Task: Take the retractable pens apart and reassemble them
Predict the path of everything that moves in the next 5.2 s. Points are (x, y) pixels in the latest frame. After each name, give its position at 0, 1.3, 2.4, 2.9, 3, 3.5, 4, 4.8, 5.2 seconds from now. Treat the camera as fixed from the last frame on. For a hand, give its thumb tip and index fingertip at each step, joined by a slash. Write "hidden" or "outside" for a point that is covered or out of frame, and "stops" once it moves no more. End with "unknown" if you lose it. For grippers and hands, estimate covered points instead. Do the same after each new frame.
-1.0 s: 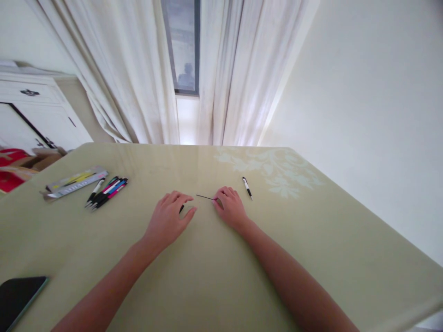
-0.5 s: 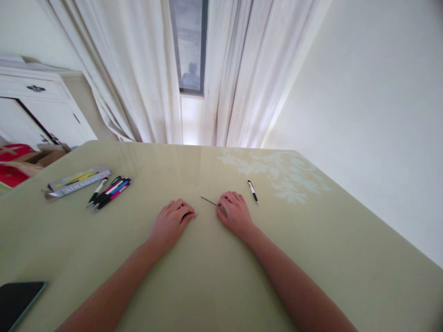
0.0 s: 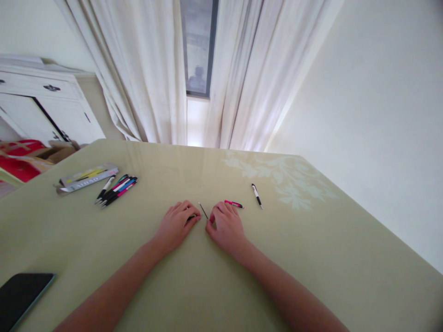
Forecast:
black pen grip with tip: (191, 218) (190, 219) (221, 205) (220, 206) (222, 212) (222, 212) (222, 212) hidden hidden
small pen spring: hidden (211, 216) (211, 216) (211, 216) (211, 216) (211, 216) (211, 216) (214, 206) (215, 205)
left hand: (199, 216)/(199, 218) (198, 216)/(202, 212) (207, 225)/(212, 216) (205, 220)/(208, 214) (203, 218)/(206, 214) (198, 209)/(196, 212) (198, 212)/(200, 210) (193, 211)/(198, 209) (193, 209)/(200, 208)
right hand: (210, 220)/(212, 221) (221, 204)/(219, 203) (221, 208)/(219, 204) (220, 209)/(218, 205) (214, 210)/(216, 208) (234, 196)/(233, 197) (236, 206)/(236, 206) (217, 207)/(216, 208) (218, 205)/(215, 206)

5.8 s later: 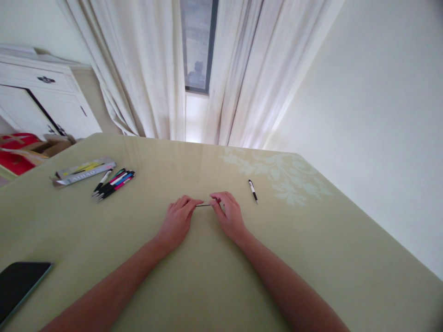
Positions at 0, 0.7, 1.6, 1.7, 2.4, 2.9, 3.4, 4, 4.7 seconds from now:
pink pen barrel: hidden (239, 212) hidden hidden (212, 206) (212, 213) (214, 210) (209, 214) (209, 214)
black pen grip with tip: (221, 204) (214, 204) (202, 215) (198, 217) (197, 213) (197, 210) (189, 216) (194, 217) (195, 212)
thin ink refill: (203, 205) (200, 203) (191, 200) (190, 200) (187, 200) (196, 205) (204, 211) (206, 214) hidden
left hand: (193, 207)/(203, 203) (189, 206)/(201, 202) (199, 205)/(200, 201) (197, 203)/(197, 197) (194, 201)/(190, 195) (196, 202)/(200, 206) (206, 213)/(206, 213) (207, 217)/(208, 211) (204, 215)/(205, 211)
right hand: (212, 202)/(210, 198) (210, 205)/(205, 200) (215, 197)/(216, 192) (223, 193)/(225, 191) (205, 207)/(201, 206) (201, 212)/(200, 215) (206, 207)/(207, 213) (208, 212)/(209, 212) (204, 215)/(204, 208)

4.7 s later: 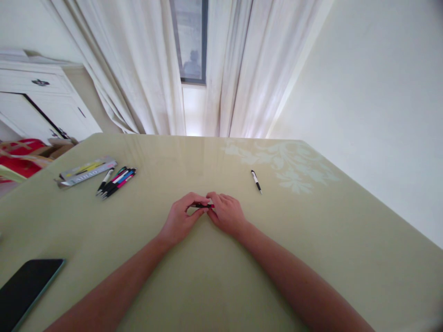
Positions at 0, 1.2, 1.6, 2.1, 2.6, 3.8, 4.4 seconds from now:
pink pen barrel: (213, 207) (212, 202) (212, 202) (212, 202) (214, 201) (219, 195) (234, 201)
black pen grip with tip: (198, 205) (201, 200) (201, 198) (201, 199) (202, 198) (211, 196) (218, 201)
left hand: (207, 207)/(208, 203) (198, 195)/(198, 193) (199, 196)/(195, 188) (198, 195)/(194, 188) (199, 195)/(196, 189) (204, 198)/(207, 196) (212, 202)/(212, 200)
right hand: (208, 207)/(207, 201) (204, 203)/(206, 203) (204, 203)/(206, 204) (204, 203)/(207, 204) (204, 203)/(207, 201) (215, 191)/(218, 198) (240, 173)/(228, 176)

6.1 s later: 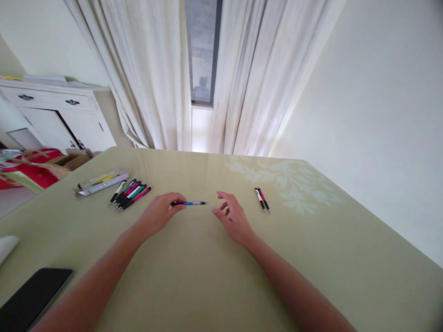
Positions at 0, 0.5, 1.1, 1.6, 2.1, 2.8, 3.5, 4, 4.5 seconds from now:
blue pen barrel: (194, 203) (215, 214) (215, 214) (216, 214) (214, 215) (213, 216) (213, 216) (214, 215) (216, 216)
black pen grip with tip: (177, 204) (198, 212) (195, 219) (197, 217) (193, 220) (193, 220) (193, 221) (193, 221) (198, 218)
left hand: (183, 204)/(184, 204) (202, 214)/(202, 211) (204, 216)/(200, 226) (204, 217)/(204, 220) (205, 216)/(203, 221) (204, 216)/(202, 224) (203, 216)/(202, 223) (205, 217)/(203, 224) (205, 218)/(205, 221)
right hand: (217, 207)/(218, 195) (212, 216)/(210, 218) (217, 212)/(211, 211) stops

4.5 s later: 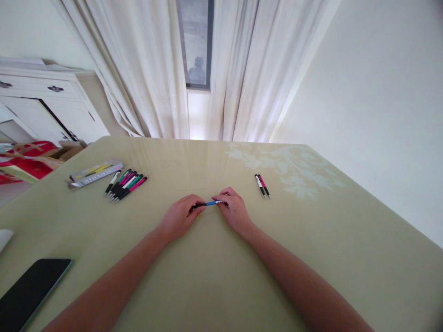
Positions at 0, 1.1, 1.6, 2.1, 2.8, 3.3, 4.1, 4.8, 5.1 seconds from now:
blue pen barrel: (215, 203) (226, 193) (233, 186) stops
black pen grip with tip: (197, 206) (190, 200) (188, 203) (191, 203) (189, 202) (185, 198) (189, 202) (189, 202) (191, 205)
thin ink refill: hidden (200, 197) (205, 200) (205, 201) (206, 201) (214, 190) (211, 193) (206, 195) (206, 195)
left hand: (204, 206)/(204, 208) (197, 200)/(197, 201) (202, 201)/(198, 204) (201, 202)/(203, 202) (201, 201)/(200, 203) (195, 195)/(195, 197) (200, 202)/(200, 202) (200, 202)/(201, 201) (203, 206)/(204, 207)
right hand: (217, 202)/(210, 199) (220, 194)/(219, 189) (231, 191)/(234, 187) (235, 188)/(237, 189) (212, 201)/(213, 203) (222, 197)/(220, 196) (209, 209)/(207, 204) (207, 210)/(204, 208) (205, 212)/(205, 209)

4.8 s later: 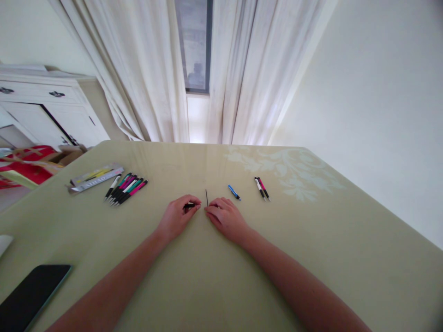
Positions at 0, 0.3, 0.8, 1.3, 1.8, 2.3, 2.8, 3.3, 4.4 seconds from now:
black pen grip with tip: (189, 206) (191, 209) (189, 206) (191, 204) (198, 209) (220, 193) (221, 197) stops
left hand: (200, 205)/(201, 205) (203, 210)/(204, 211) (200, 203)/(204, 203) (200, 204)/(204, 200) (202, 210)/(207, 203) (199, 204)/(202, 197) (203, 209)/(204, 209) (204, 209)/(201, 215) (202, 212)/(212, 209)
right hand: (207, 214)/(204, 212) (205, 215)/(205, 213) (216, 205)/(217, 207) (215, 205)/(218, 205) (206, 213)/(207, 211) (223, 196)/(225, 200) (222, 198)/(226, 200) (225, 199)/(222, 198) (215, 202)/(217, 201)

